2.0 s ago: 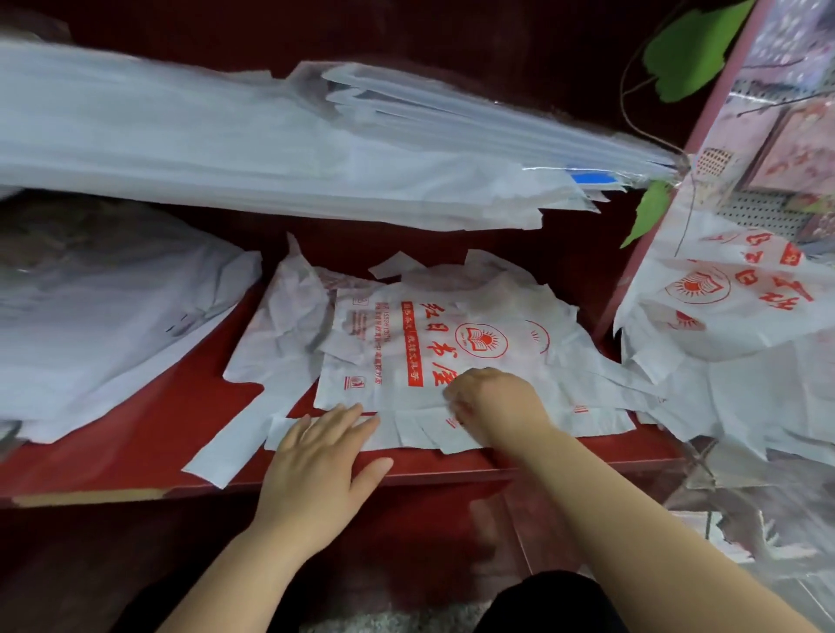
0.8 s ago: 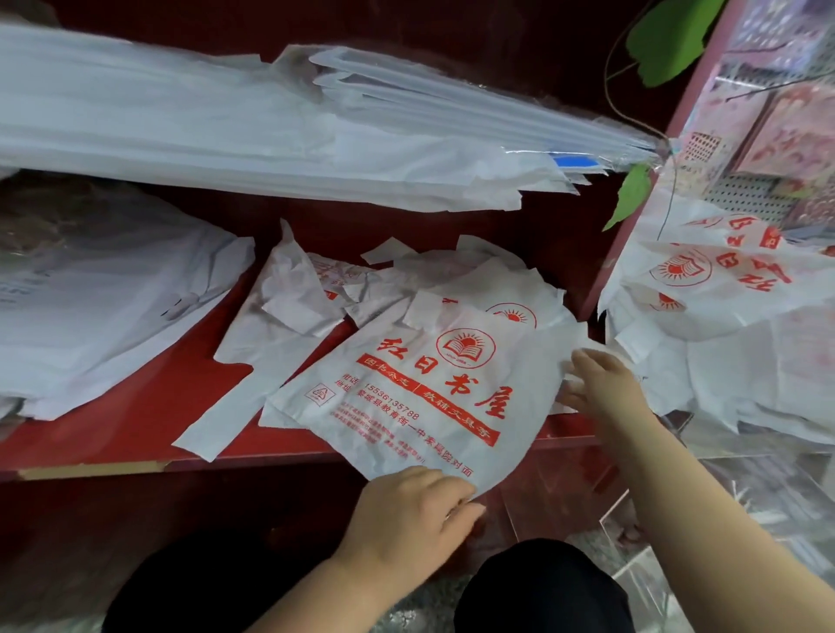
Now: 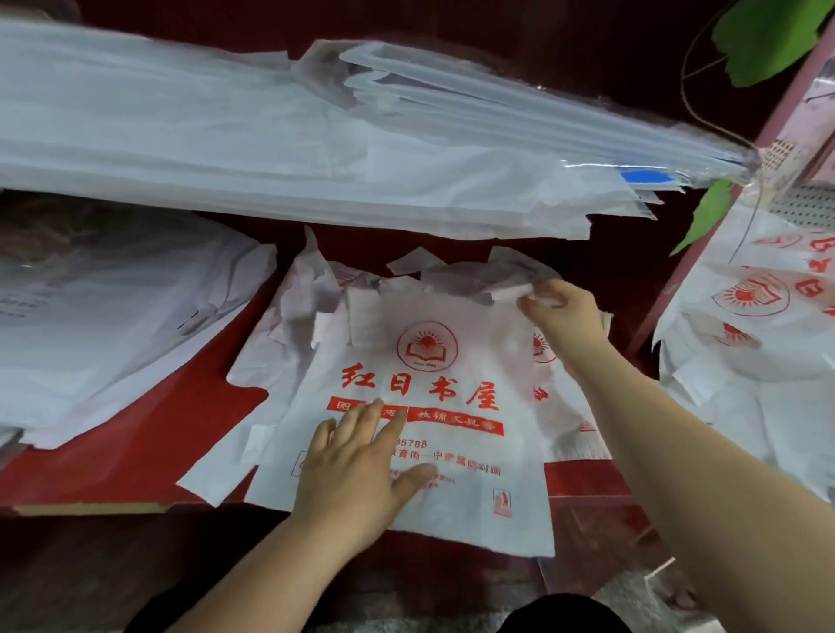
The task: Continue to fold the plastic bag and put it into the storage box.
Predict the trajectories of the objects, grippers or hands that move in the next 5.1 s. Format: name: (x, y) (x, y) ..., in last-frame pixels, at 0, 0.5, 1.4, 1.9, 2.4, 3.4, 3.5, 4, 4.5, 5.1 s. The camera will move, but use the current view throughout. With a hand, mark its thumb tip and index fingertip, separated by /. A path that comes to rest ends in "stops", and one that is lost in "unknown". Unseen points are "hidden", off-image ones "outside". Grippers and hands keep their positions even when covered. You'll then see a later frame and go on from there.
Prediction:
white plastic bag with red print: (417, 411) (420, 425) (406, 422) (410, 425) (425, 429) (420, 427) (423, 433) (412, 434) (462, 484) (464, 439)
left hand: (448, 457)/(407, 383) (370, 342)/(358, 342) (320, 326)/(321, 321) (312, 363)/(304, 370) (361, 369)/(373, 333) (356, 372)/(370, 335) (357, 371)/(373, 336) (329, 511)/(331, 441) (317, 535)/(348, 475) (340, 435)/(301, 484)
right hand: (520, 296)/(518, 287) (511, 411)/(503, 398) (512, 423)/(497, 409) (529, 415)/(511, 434) (551, 360)/(539, 357) (470, 380)/(487, 353) (496, 381)/(507, 361) (519, 507)/(496, 467) (583, 526)/(574, 510) (578, 447)/(601, 481)

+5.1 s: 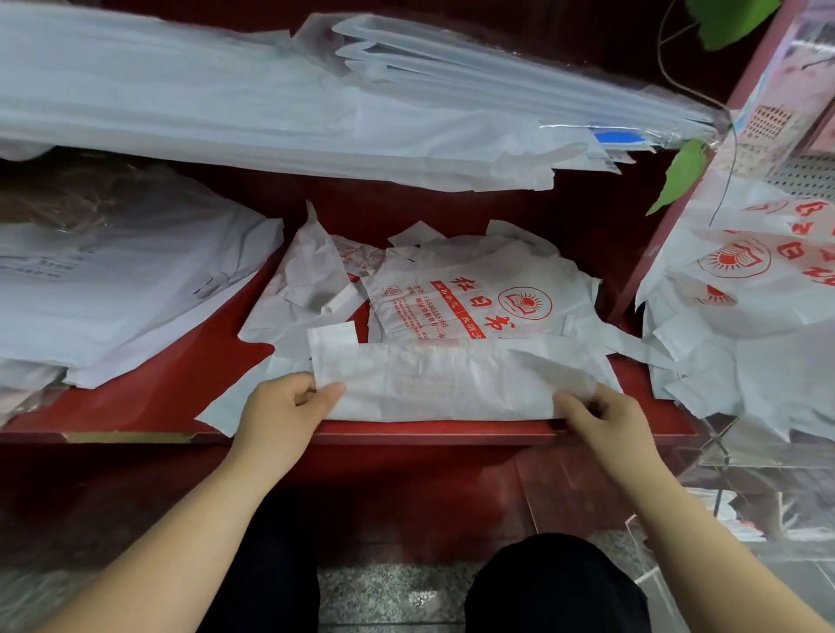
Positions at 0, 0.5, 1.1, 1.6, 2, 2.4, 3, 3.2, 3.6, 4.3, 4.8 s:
white plastic bag with red print: (450, 382) (437, 377) (446, 377) (413, 379) (451, 385) (452, 383) (423, 371) (422, 401) (412, 372) (419, 381) (413, 368)
left hand: (339, 379)/(304, 416) (339, 344)/(319, 392) (393, 362)/(400, 314) (398, 371)/(400, 331) (401, 374)/(400, 331) (401, 375)/(392, 337) (386, 377)/(392, 315) (375, 412)/(386, 405) (374, 385)/(381, 372) (387, 453)/(395, 432) (390, 376)/(372, 346)
right hand: (556, 393)/(575, 420) (541, 357)/(553, 385) (529, 353)/(546, 375) (408, 371)/(415, 345) (496, 366)/(514, 349) (532, 369)/(546, 336) (505, 290)/(495, 259) (478, 314)/(468, 282) (445, 458)/(432, 402) (464, 437)/(448, 415) (454, 376)/(451, 382)

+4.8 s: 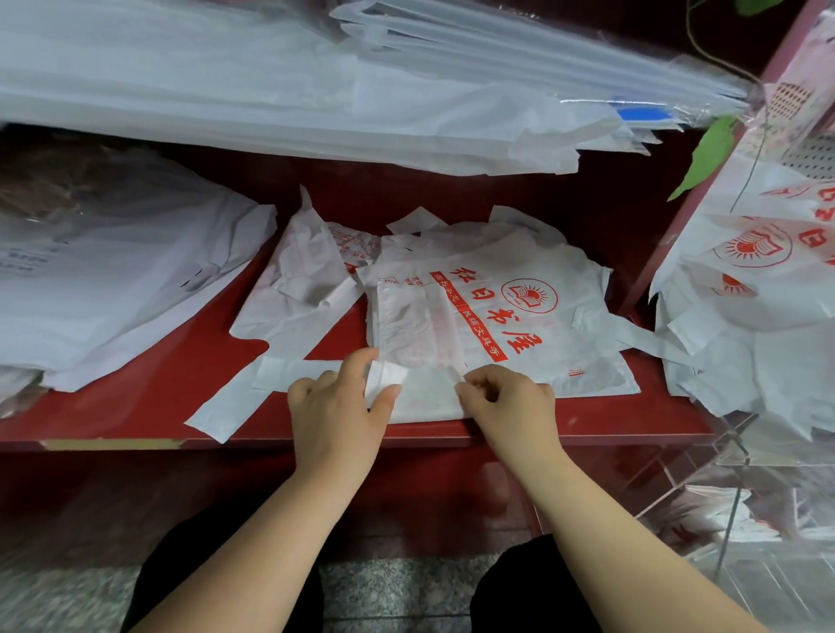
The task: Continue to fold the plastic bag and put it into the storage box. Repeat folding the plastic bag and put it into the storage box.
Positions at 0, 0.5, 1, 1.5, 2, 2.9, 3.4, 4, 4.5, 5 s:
white plastic bag with red print: (417, 365) (416, 357) (414, 372) (415, 367) (415, 384) (406, 374) (406, 376) (462, 367) (695, 516) (834, 509)
left hand: (393, 376)/(374, 343) (424, 404)/(414, 386) (372, 391)/(383, 369) (382, 364)/(369, 321) (411, 440)/(419, 344) (392, 357)/(364, 311) (392, 360)/(385, 302) (450, 332)/(470, 318) (687, 479)/(703, 482) (816, 474)/(806, 475)
right hand: (460, 374)/(457, 380) (450, 402)/(441, 399) (450, 413)/(441, 397) (460, 374)/(461, 343) (426, 443)/(425, 382) (438, 353)/(460, 321) (430, 367)/(427, 318) (482, 390)/(471, 362) (710, 501)/(721, 510) outside/(785, 498)

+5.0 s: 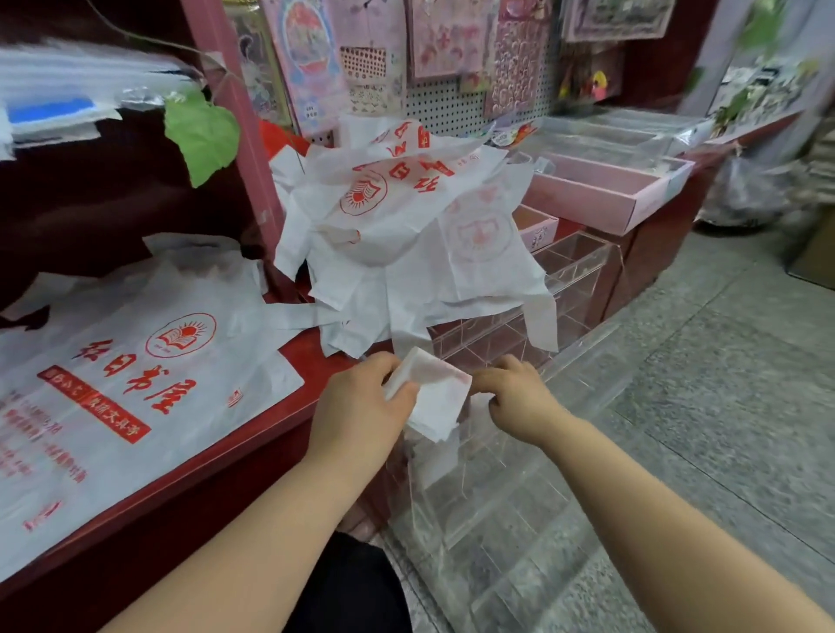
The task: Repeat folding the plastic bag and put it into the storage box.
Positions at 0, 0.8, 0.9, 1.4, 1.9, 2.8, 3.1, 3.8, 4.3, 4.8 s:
white plastic bag with red print: (431, 392) (480, 371) (479, 379) (489, 378) (490, 391) (465, 389) stops
white plastic bag with red print: (104, 398) (104, 398) (104, 398) (104, 398) (104, 398) (104, 398) (122, 387) (91, 401) (141, 386) (81, 430)
left hand: (408, 371)/(407, 375) (466, 354)/(463, 342) (469, 365)/(464, 350) (481, 383)/(476, 374) (487, 388)/(486, 373) outside outside outside outside outside
right hand: (504, 389)/(451, 386) (503, 396)/(488, 386) (505, 398)/(489, 387) (509, 389)/(499, 362) (504, 382)/(491, 371) (233, 429)/(233, 420) outside/(4, 488) (4, 516)/outside (90, 478)/(24, 493) (102, 451)/(90, 461)

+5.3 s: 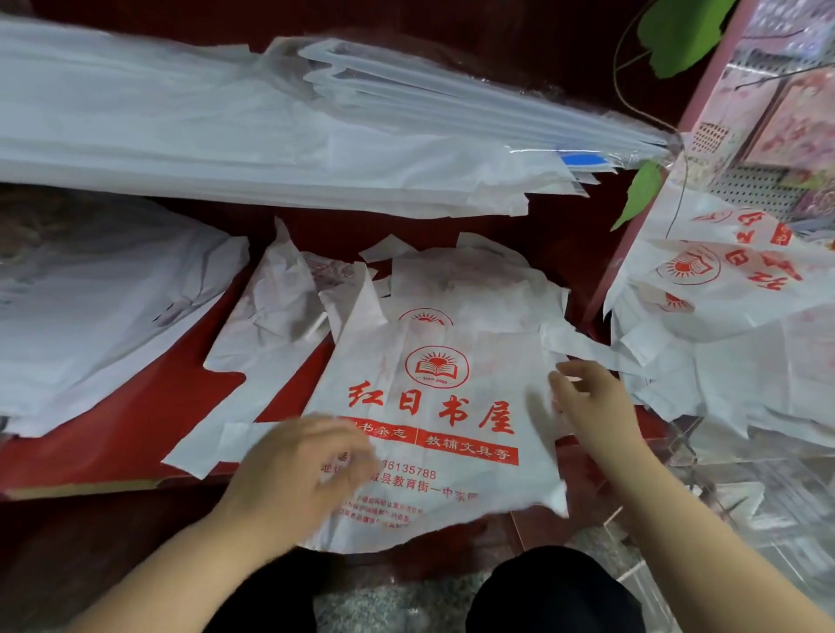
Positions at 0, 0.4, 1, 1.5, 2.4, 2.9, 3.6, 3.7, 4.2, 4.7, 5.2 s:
white plastic bag with red print: (431, 424) (420, 443) (413, 382) (408, 402) (407, 410) (426, 416) (401, 411) (400, 411) (378, 407) (393, 424) (413, 431)
left hand: (393, 455)/(387, 446) (369, 315)/(344, 295) (338, 312)/(359, 300) (332, 320)/(337, 306) (367, 333)/(373, 307) (464, 337)/(453, 315) (454, 406)/(461, 362) (451, 407)/(463, 364) (534, 391)/(491, 356) (470, 348)/(480, 345) (487, 355)/(502, 347)
right hand: (547, 371)/(545, 367) (514, 358)/(514, 352) (507, 328)/(498, 304) (534, 386)/(503, 371) (495, 348)/(487, 335) (524, 344)/(511, 341) (511, 358)/(495, 351) (517, 353)/(501, 350) (506, 360)/(508, 360) (501, 367)/(497, 350) (546, 366)/(521, 350)

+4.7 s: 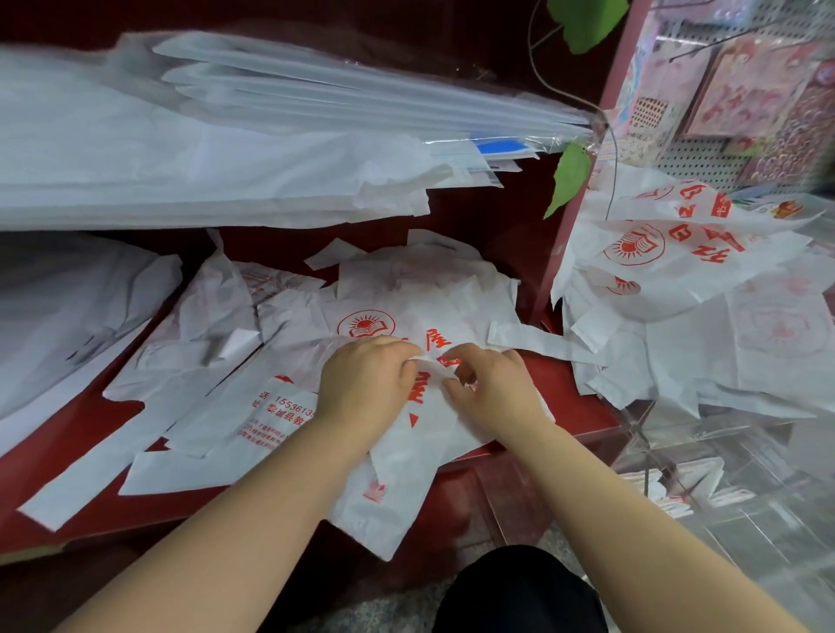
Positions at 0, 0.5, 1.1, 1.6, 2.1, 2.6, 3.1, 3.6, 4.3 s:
white plastic bag with red print: (352, 437) (372, 441) (368, 418) (366, 419) (371, 422) (375, 425) (373, 415) (351, 417) (365, 414)
left hand: (407, 356)/(420, 351) (423, 362)/(442, 351) (333, 365)/(332, 334) (320, 329)/(325, 312) (315, 317)/(317, 319) (318, 352)/(330, 326) (310, 354)/(325, 325) (315, 356)/(323, 323) (303, 352)/(309, 331)
right hand: (447, 370)/(443, 353) (495, 364)/(470, 349) (480, 349)/(454, 343) (488, 353)/(464, 353) (491, 347)/(491, 368) (474, 365)/(478, 320) (463, 414)/(435, 360) (349, 375)/(358, 334) (442, 414)/(450, 385)

